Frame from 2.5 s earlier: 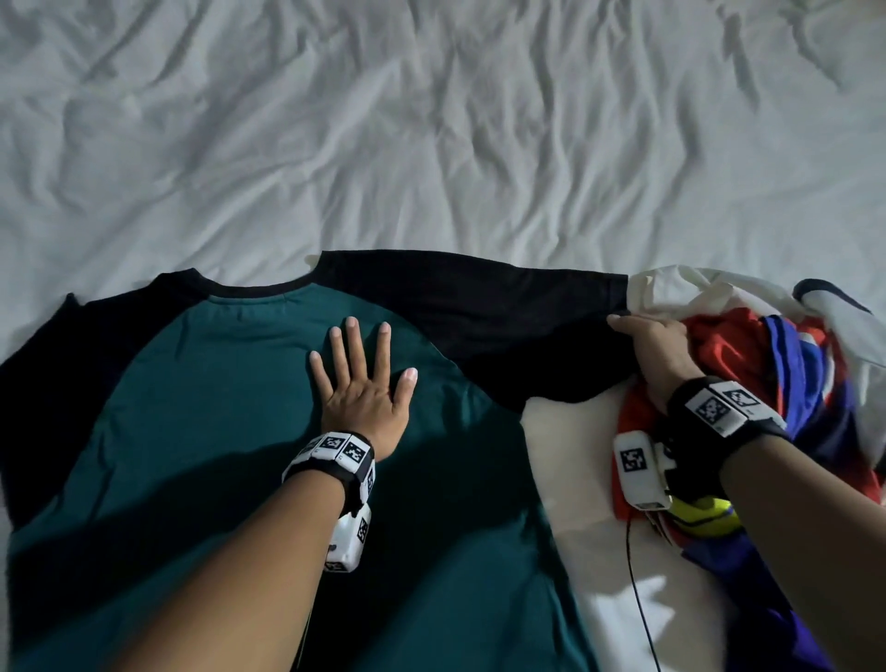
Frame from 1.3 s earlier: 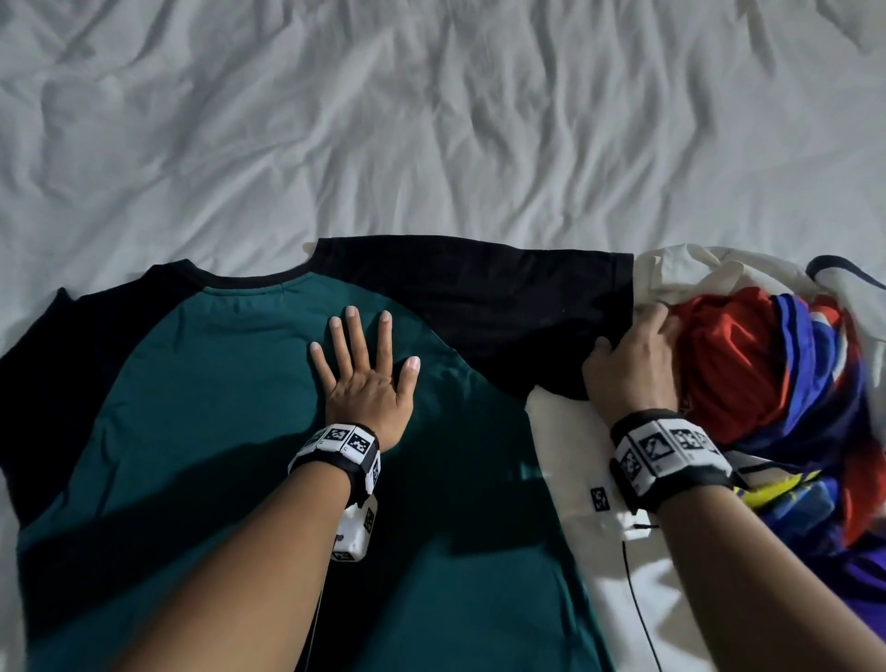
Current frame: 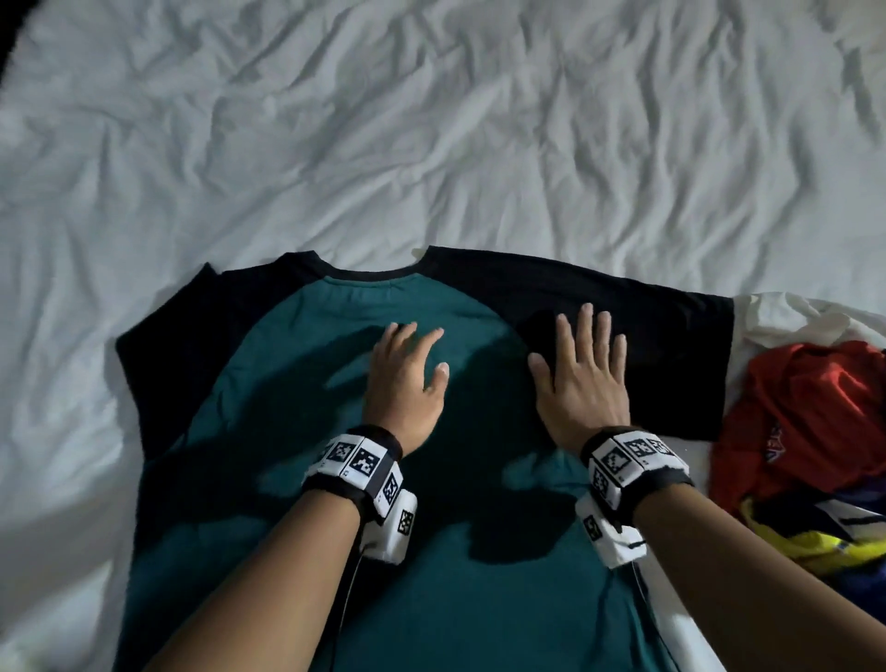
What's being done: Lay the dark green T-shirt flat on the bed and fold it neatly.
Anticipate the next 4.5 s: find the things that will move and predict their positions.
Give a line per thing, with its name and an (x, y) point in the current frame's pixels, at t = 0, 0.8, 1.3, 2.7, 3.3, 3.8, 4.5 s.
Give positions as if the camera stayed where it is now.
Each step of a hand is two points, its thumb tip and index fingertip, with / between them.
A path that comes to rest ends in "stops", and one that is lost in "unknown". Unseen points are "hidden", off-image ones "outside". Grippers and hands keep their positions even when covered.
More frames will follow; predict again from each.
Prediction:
dark green T-shirt with black sleeves: (381, 492) (351, 449) (336, 461) (328, 453) (334, 450) (364, 449) (364, 449)
left hand: (442, 363)/(440, 332) (158, 342)/(143, 353) (43, 389)/(73, 414) (52, 361)/(46, 400) (47, 421)/(35, 432) (203, 380)/(198, 337) (140, 342)/(109, 311)
right hand: (541, 352)/(568, 315) (236, 377)/(260, 331) stops

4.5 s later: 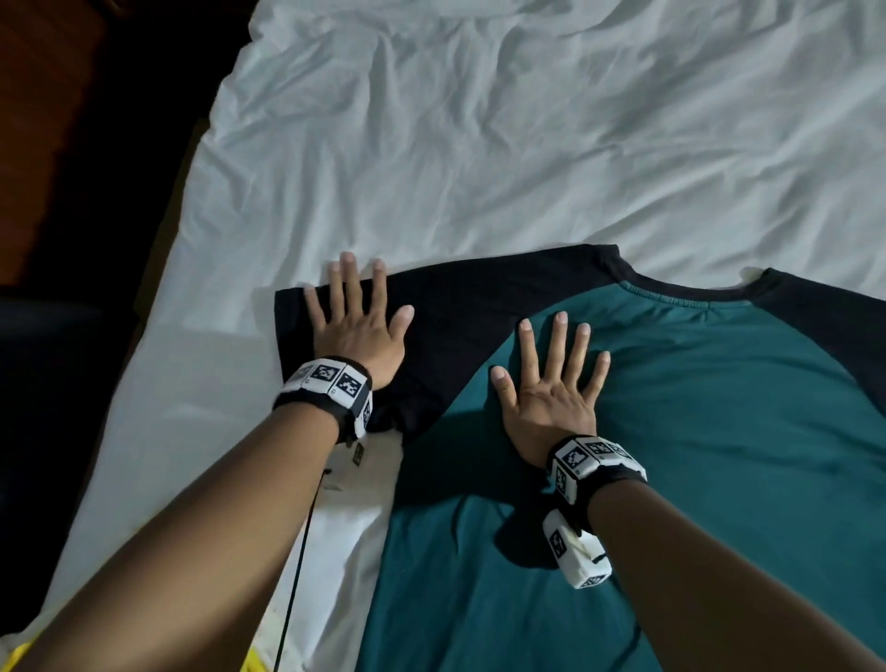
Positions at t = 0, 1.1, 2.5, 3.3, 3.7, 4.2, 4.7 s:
dark green T-shirt with black sleeves: (644, 485) (644, 485) (601, 548) (594, 616) outside outside outside
left hand: (401, 303)/(372, 260) (627, 369)/(610, 312) (795, 554)/(776, 536) outside outside outside outside
right hand: (498, 369)/(527, 322) (883, 379)/(867, 361) (845, 298)/(848, 306) outside outside outside outside

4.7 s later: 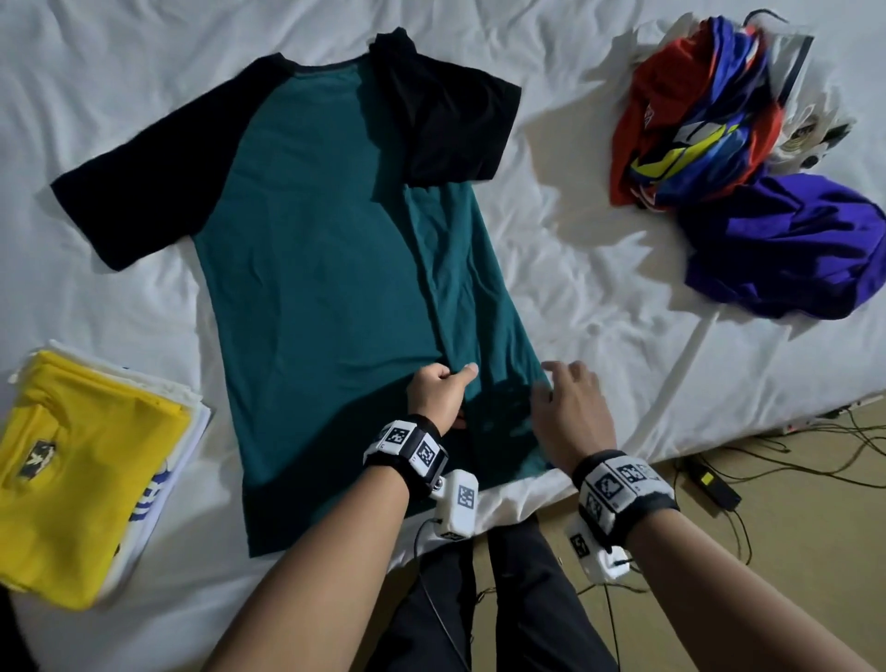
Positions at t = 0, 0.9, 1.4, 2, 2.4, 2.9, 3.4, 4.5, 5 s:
dark green T-shirt with black sleeves: (346, 270) (351, 255) (351, 255) (351, 255) (351, 255) (351, 255) (333, 225) (340, 219) (387, 239)
left hand: (475, 367)/(451, 391) (440, 353)/(428, 313) (415, 249)/(396, 227) (421, 212)/(406, 187) (376, 242)/(355, 227) (222, 245)/(198, 258) (221, 248)/(212, 259) (243, 221)/(244, 235) (344, 233)/(337, 232)
right hand: (536, 382)/(539, 375) (510, 361)/(526, 318) (473, 292)/(486, 252) (451, 251)/(461, 211) (444, 249)/(450, 214) (272, 187)/(279, 177) (185, 127)/(182, 90) (182, 88)/(192, 87) (282, 101)/(272, 78)

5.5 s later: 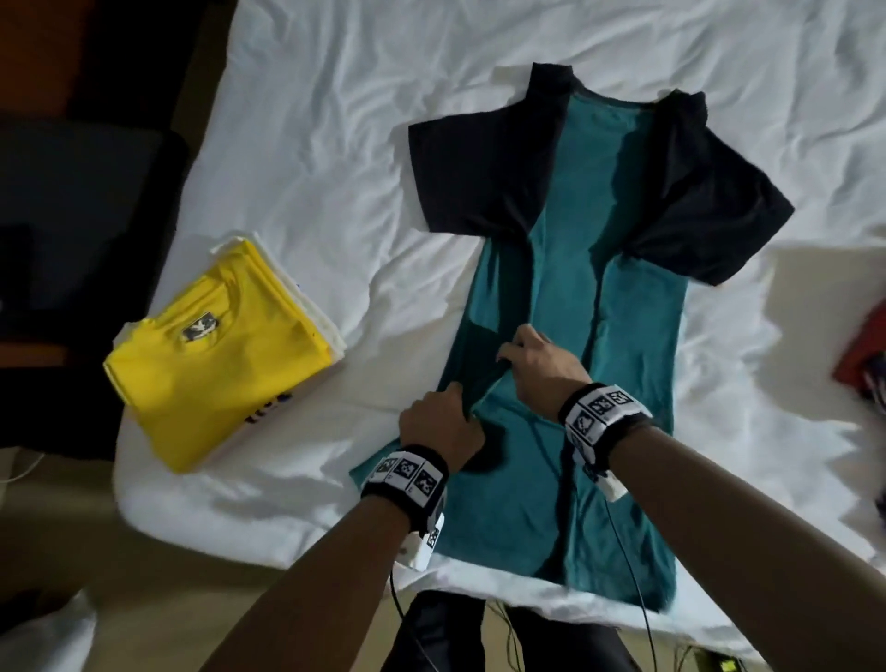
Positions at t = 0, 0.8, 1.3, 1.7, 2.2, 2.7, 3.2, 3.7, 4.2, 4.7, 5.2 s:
dark green T-shirt with black sleeves: (574, 312) (573, 321) (571, 321) (570, 318) (573, 312) (574, 306) (578, 295) (584, 265) stops
left hand: (474, 417)/(461, 404) (509, 504)/(499, 476) (455, 451)/(437, 453) (456, 464)/(436, 460) (442, 435)/(440, 394) (466, 316)/(458, 321) (448, 299)/(449, 287) (464, 229)/(462, 226) (477, 189)/(459, 180) (501, 226)/(481, 224) (506, 215)/(501, 215)
right hand: (522, 370)/(499, 360) (522, 372)/(532, 378) (477, 465)/(498, 471) (498, 483)/(522, 466) (512, 424)/(536, 386) (546, 325)/(549, 329) (523, 314)/(530, 303) (513, 197)/(496, 246) (537, 209)/(546, 219) (593, 233)/(623, 231) (596, 255)/(625, 249)

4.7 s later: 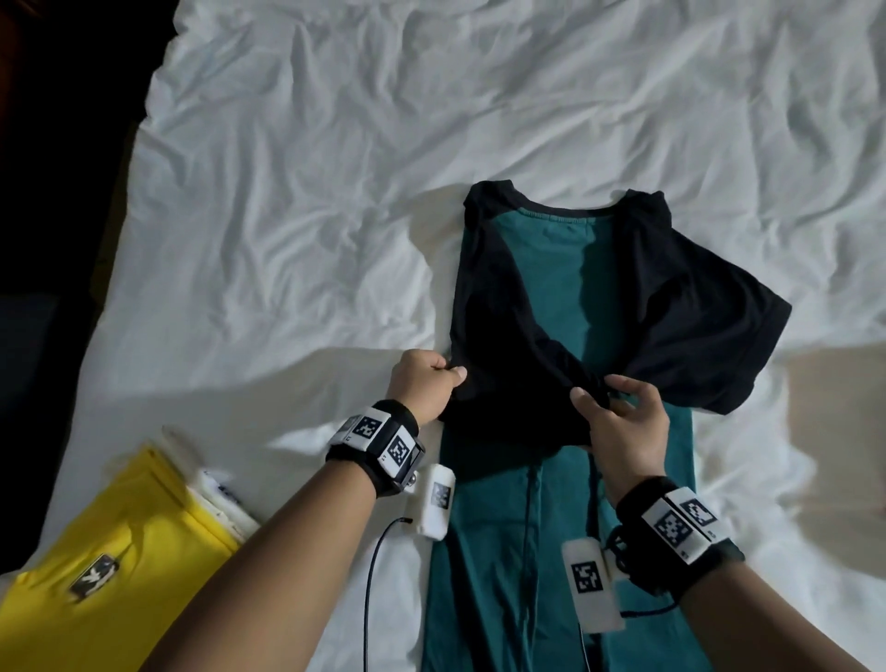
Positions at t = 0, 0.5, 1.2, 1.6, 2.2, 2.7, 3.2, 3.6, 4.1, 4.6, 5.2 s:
dark green T-shirt with black sleeves: (568, 423) (567, 418) (568, 426) (560, 415) (564, 417) (564, 436) (554, 437) (547, 427) (550, 433) (550, 433) (557, 450)
left hand: (460, 372)/(436, 382) (464, 358)/(458, 358) (496, 411)/(475, 367) (691, 411)/(650, 426) (684, 384)/(676, 399) (537, 381)/(534, 370) (510, 383)/(521, 377) (563, 386)/(542, 333) (535, 405)/(505, 356) outside outside
right hand: (570, 383)/(606, 375) (579, 400)/(612, 388) (555, 438)/(555, 412) (754, 302)/(748, 294) (742, 276)/(759, 304) (670, 376)/(661, 387) (645, 405)/(650, 415) (650, 408)/(678, 428) (606, 423)/(628, 378) outside outside

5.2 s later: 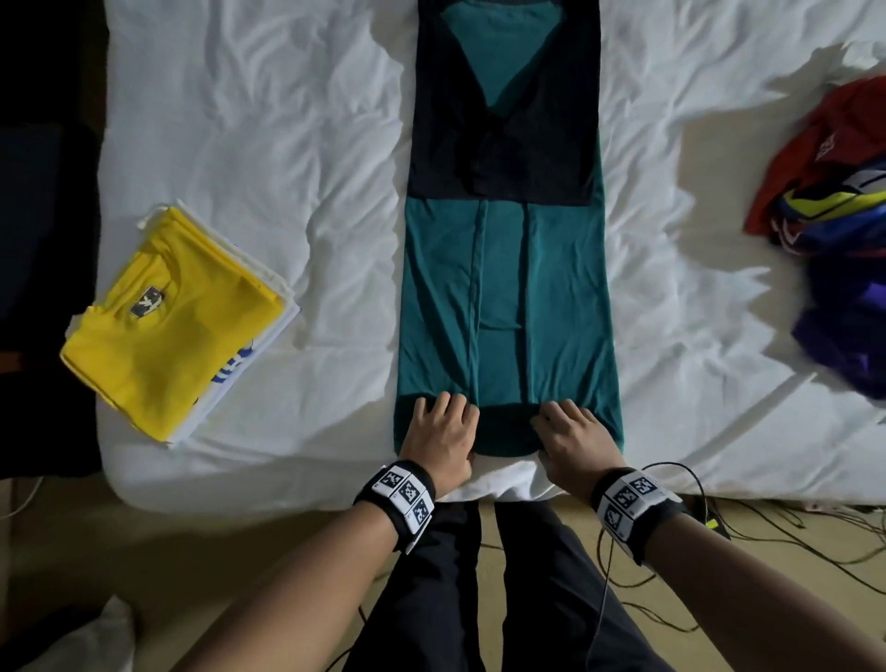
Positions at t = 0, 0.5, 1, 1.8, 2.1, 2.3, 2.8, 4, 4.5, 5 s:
dark green T-shirt with black sleeves: (505, 229) (503, 221) (501, 208) (504, 217) (504, 217) (504, 217) (504, 217) (504, 217) (511, 239) (512, 197)
left hand: (447, 466)/(461, 432) (439, 332)/(460, 312) (438, 175)/(426, 179) (479, 170)/(455, 127) (488, 197)/(482, 154) (426, 173)/(402, 148) (462, 233)/(446, 194) (430, 333)/(448, 292) (418, 327)/(428, 332) (438, 155)/(429, 159)
right hand: (556, 458)/(548, 437) (565, 345)/(557, 339) (575, 184)/(572, 179) (536, 152)/(554, 108) (517, 195)/(522, 157) (581, 173)/(596, 145) (542, 241)/(548, 204) (583, 347)/(553, 306) (608, 377)/(590, 350) (609, 182)/(605, 182)

